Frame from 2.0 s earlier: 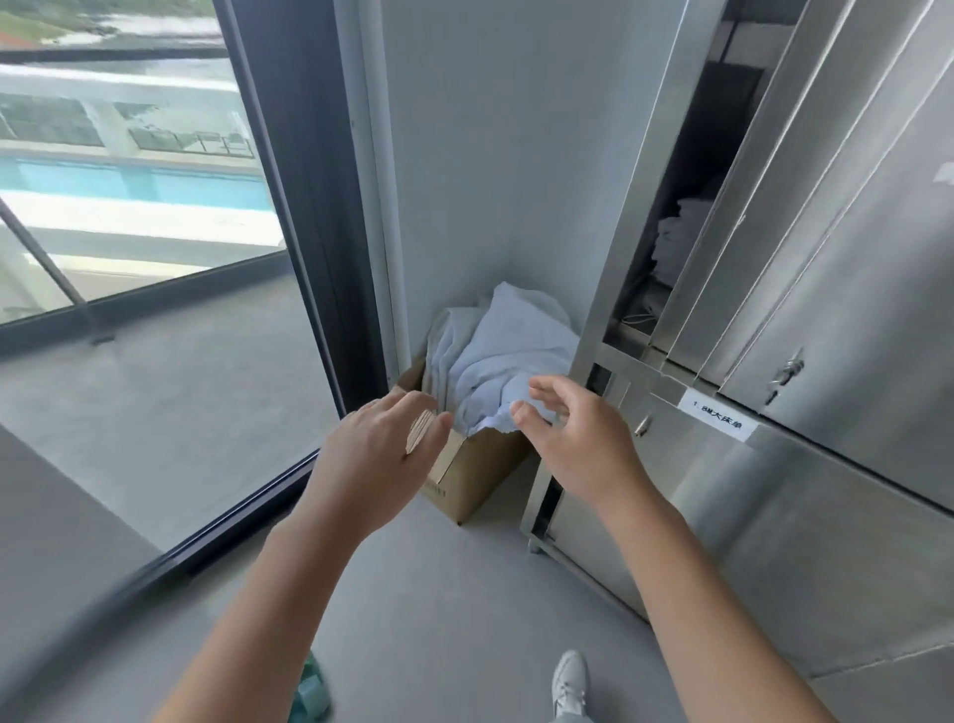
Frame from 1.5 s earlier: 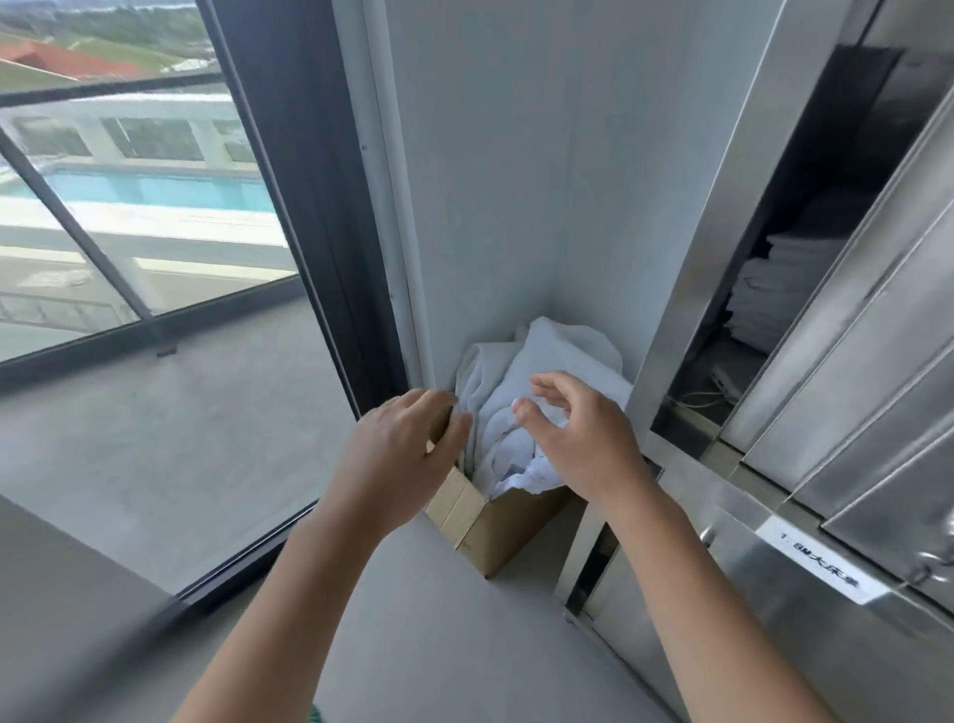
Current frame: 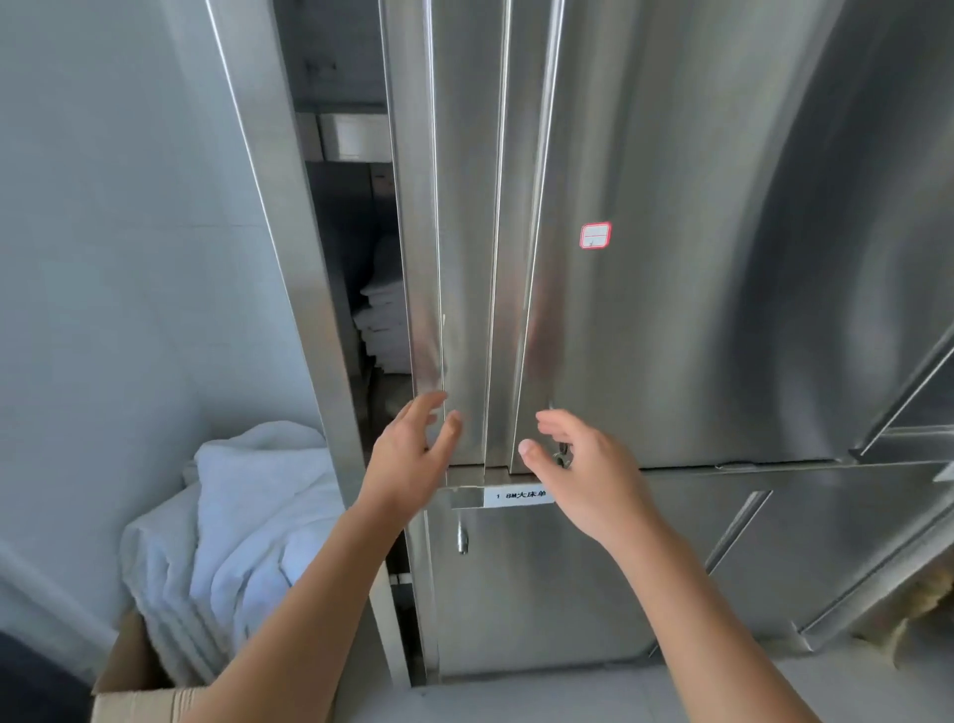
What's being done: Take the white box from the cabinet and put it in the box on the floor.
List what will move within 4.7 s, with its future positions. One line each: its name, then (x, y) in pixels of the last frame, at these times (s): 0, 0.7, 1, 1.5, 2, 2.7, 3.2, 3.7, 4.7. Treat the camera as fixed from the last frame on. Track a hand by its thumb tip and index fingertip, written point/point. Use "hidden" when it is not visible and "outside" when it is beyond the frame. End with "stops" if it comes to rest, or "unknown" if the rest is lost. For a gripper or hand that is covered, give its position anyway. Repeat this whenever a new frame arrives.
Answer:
steel sliding door with red sticker: (715, 231) (720, 243) (739, 248) (815, 253) (902, 250) (754, 334) stops
plain steel sliding door: (447, 231) (447, 231) (447, 231) (447, 231) (447, 231) (447, 231) (567, 228) (562, 232) (662, 230)
left hand: (458, 411)/(450, 394) (487, 412)/(489, 383) (501, 409)/(511, 388) (572, 413)/(583, 394) (653, 413)/(661, 393) (518, 418)/(518, 404) (445, 410)/(437, 390) (464, 406)/(462, 375) (609, 411)/(596, 374)
right hand: (527, 440)/(536, 412) (554, 436)/(561, 419) (554, 434)/(569, 421) (644, 460)/(664, 450) (745, 457)/(759, 446) (594, 423)/(595, 406) (503, 423)/(506, 406) (536, 429)/(544, 415) (657, 437)/(662, 428)

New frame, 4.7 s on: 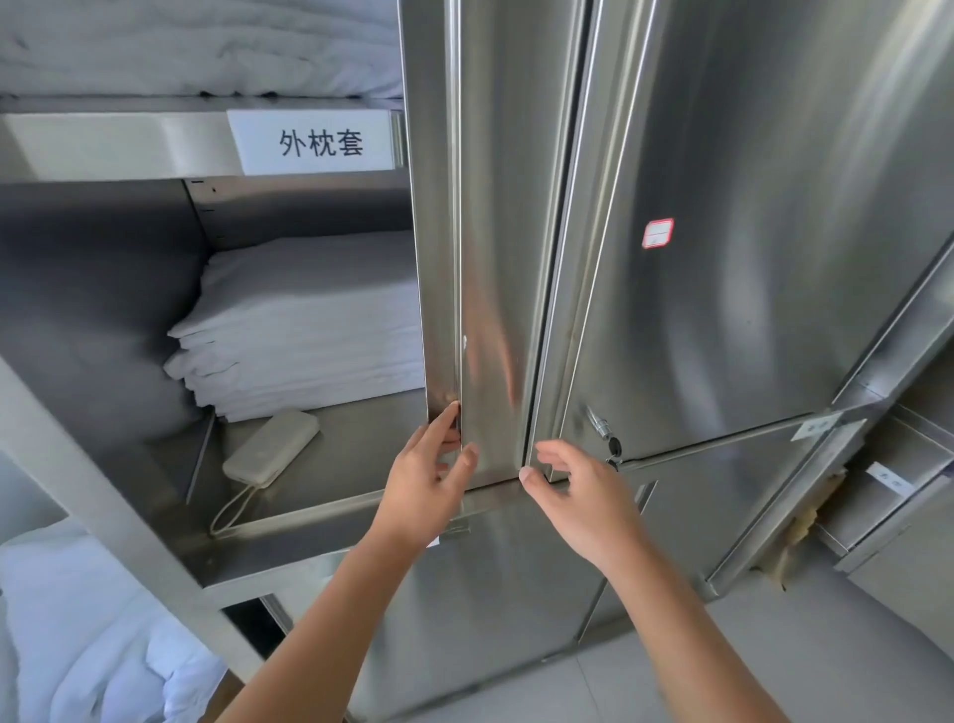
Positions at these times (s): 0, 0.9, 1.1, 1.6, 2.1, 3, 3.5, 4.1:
white box-shaped power bank with strap: (271, 447) (271, 447) (271, 447) (282, 441) (302, 446) (339, 504) (410, 503) (536, 640)
plain steel sliding door: (492, 239) (518, 257) stops
left hand: (470, 446)/(455, 403) (333, 501)/(321, 485) (293, 520)/(279, 490) (295, 448)/(283, 430) (295, 455)/(265, 434) (347, 533)/(315, 495) (403, 542)/(385, 493) (510, 703)/(520, 622)
right hand: (523, 469)/(532, 452) (420, 483)/(421, 450) (371, 492)/(371, 456) (366, 469)/(372, 439) (351, 454)/(364, 434) (415, 502)/(414, 476) (482, 516)/(494, 490) outside/(644, 718)

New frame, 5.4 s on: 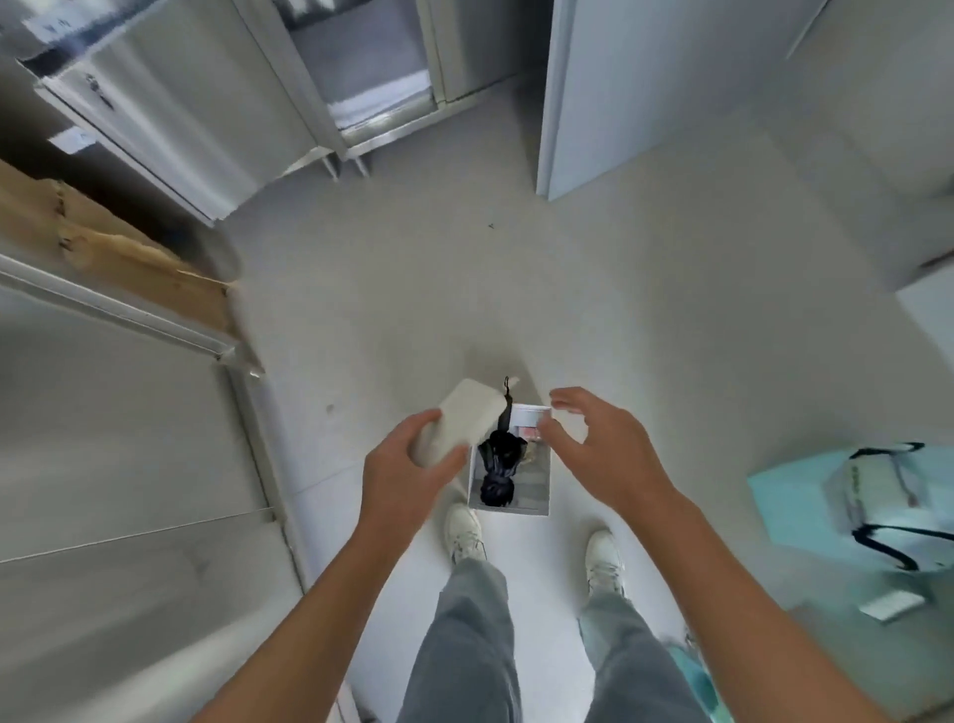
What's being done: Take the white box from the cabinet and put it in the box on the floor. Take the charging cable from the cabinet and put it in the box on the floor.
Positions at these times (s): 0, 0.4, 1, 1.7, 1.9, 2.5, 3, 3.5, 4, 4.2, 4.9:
white box-shaped power bank with strap: (459, 423) (482, 438) (517, 477) (528, 492) (525, 500) (528, 498) (528, 498) (528, 498) (528, 498) (528, 498) hidden
left hand: (466, 446)/(445, 414) (481, 443)/(476, 429) (520, 473)/(516, 473) (537, 490)/(524, 482) (527, 498)/(517, 495) (512, 450)/(510, 445) (501, 431)/(499, 427) (484, 465)/(483, 461) (439, 418)/(438, 403) (370, 331)/(376, 311) unknown
right hand: (542, 418)/(546, 396) (529, 436)/(534, 423) (543, 471)/(546, 467) (552, 471)/(556, 468) (550, 467)/(553, 464) (545, 461)/(550, 452) (535, 436)/(540, 422) (528, 484)/(535, 472) (498, 410)/(508, 389) (447, 326)/(464, 292) unknown

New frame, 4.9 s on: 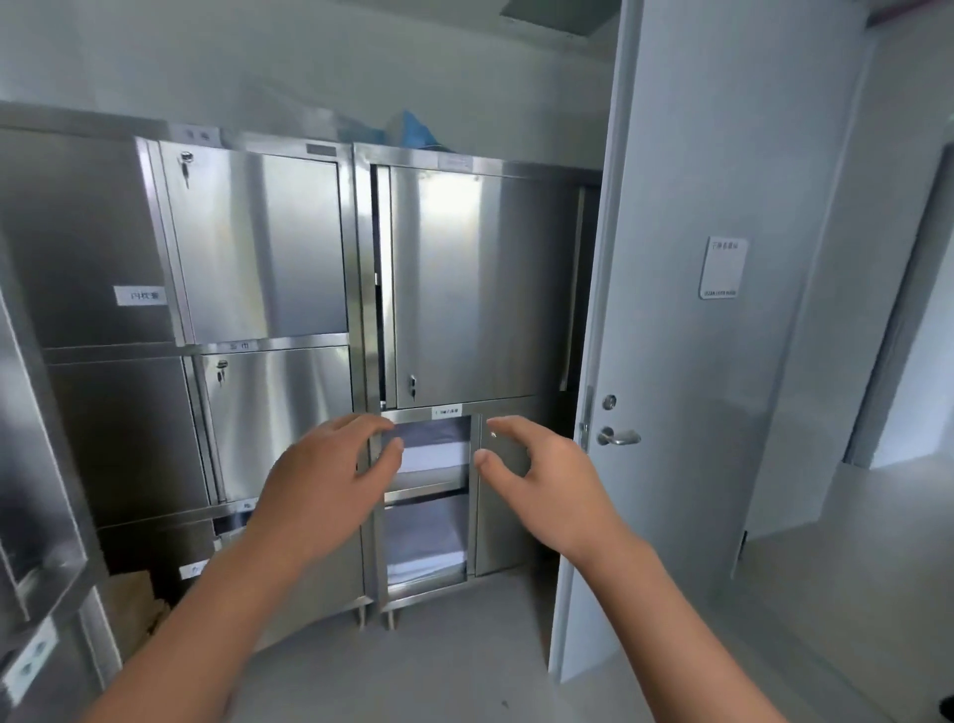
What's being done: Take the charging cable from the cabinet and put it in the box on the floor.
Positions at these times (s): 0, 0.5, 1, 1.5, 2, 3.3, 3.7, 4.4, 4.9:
steel sliding door with hanging keys: (484, 286) (484, 286) (484, 286) (484, 286) (484, 286) (484, 286) (468, 300) (486, 293) (511, 285)
left hand: (395, 441)/(397, 428) (337, 467)/(337, 453) (467, 474)/(457, 467) (456, 418)/(447, 416) (408, 388)/(407, 388) (401, 354)/(394, 348) (408, 362)/(400, 346) (436, 362)/(433, 346) (470, 361)/(461, 346)
right hand: (481, 450)/(487, 417) (407, 471)/(413, 442) (511, 481)/(508, 461) (485, 424)/(480, 412) (438, 386)/(441, 380) (423, 356)/(427, 352) (425, 364)/(433, 361) (453, 363)/(463, 361) (487, 357)/(494, 355)

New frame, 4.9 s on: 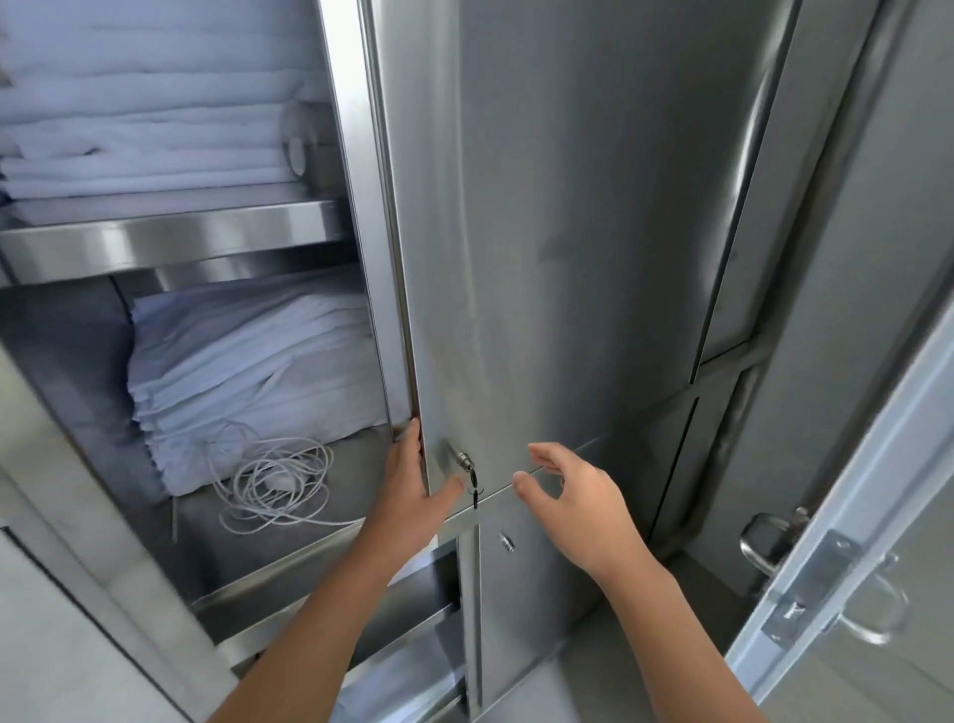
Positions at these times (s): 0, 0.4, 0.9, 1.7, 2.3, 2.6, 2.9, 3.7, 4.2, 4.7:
coiled white charging cable with plug: (276, 482) (276, 482) (276, 482) (276, 482) (276, 482) (273, 489) (269, 488) (268, 511) (275, 519) (300, 532)
steel sliding door with hanging keys: (559, 224) (618, 213) (432, 383) stops
left hand: (463, 479)/(424, 416) (489, 462)/(464, 412) (422, 491)/(404, 472) (251, 562)/(248, 549) (257, 517)/(249, 513) (255, 514)/(252, 515) (263, 524)/(256, 527) (249, 569)/(248, 565) (228, 588)/(227, 582) (217, 605)/(220, 590)
right hand: (519, 470)/(529, 444) (570, 450)/(573, 427) (523, 462)/(518, 435) (332, 530)/(327, 509) (287, 472)/(290, 447) (269, 464)/(283, 432) (261, 506)/(267, 461) (277, 543)/(286, 492) (285, 545)/(286, 505) (300, 570)/(307, 548)

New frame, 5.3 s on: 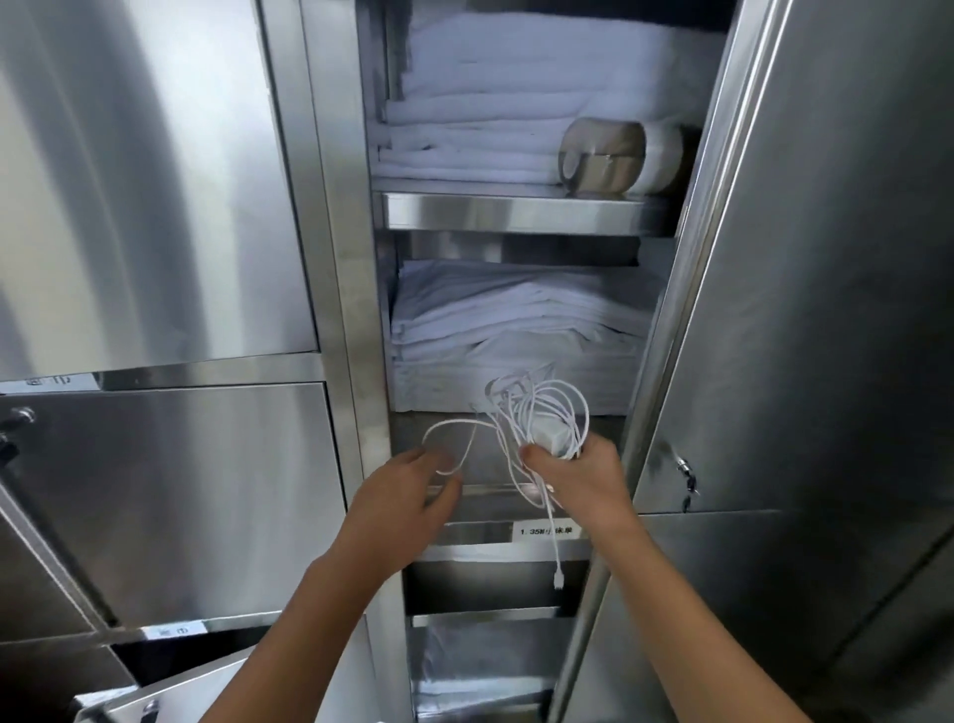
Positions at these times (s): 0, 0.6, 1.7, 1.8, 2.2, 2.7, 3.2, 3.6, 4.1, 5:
coiled white charging cable with plug: (540, 422) (641, 479) hidden hidden hidden hidden hidden hidden hidden hidden
left hand: (455, 474)/(459, 473) (531, 537)/(528, 530) outside outside unknown
right hand: (524, 451)/(530, 448) (623, 516)/(629, 509) unknown

